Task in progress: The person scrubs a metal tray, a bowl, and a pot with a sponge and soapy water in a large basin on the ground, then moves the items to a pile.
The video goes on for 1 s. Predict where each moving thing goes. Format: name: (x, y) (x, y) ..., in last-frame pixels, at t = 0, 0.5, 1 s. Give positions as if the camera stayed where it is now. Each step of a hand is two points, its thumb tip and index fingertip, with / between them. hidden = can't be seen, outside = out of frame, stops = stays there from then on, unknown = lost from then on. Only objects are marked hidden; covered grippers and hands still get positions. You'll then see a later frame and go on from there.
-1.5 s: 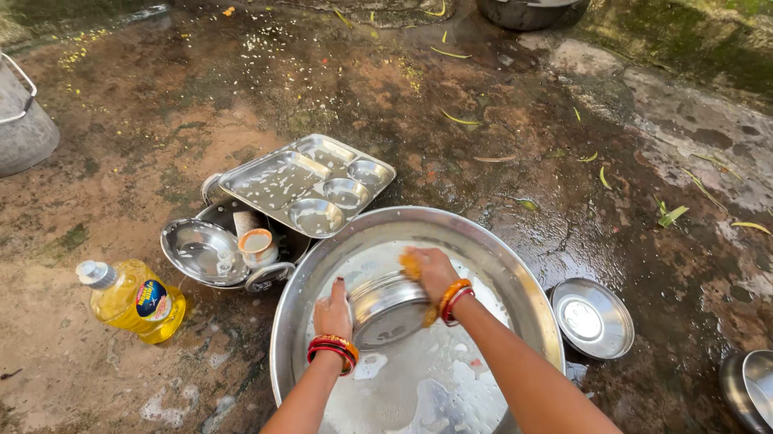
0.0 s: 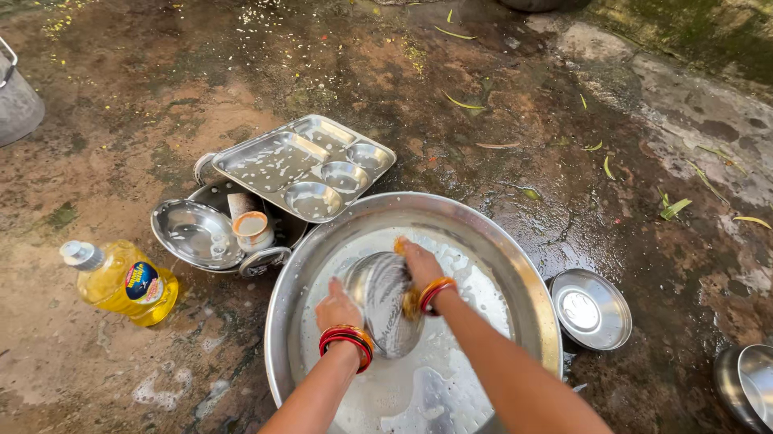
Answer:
round steel bowl: (384, 304) (382, 311) (373, 284)
yellow-orange scrubbing sponge: (401, 247) (406, 252) (415, 318)
left hand: (338, 282)/(341, 288) (318, 257)/(347, 289) (322, 231)/(328, 271)
right hand: (404, 237)/(399, 250) (404, 237)/(385, 256) (404, 253)/(382, 265)

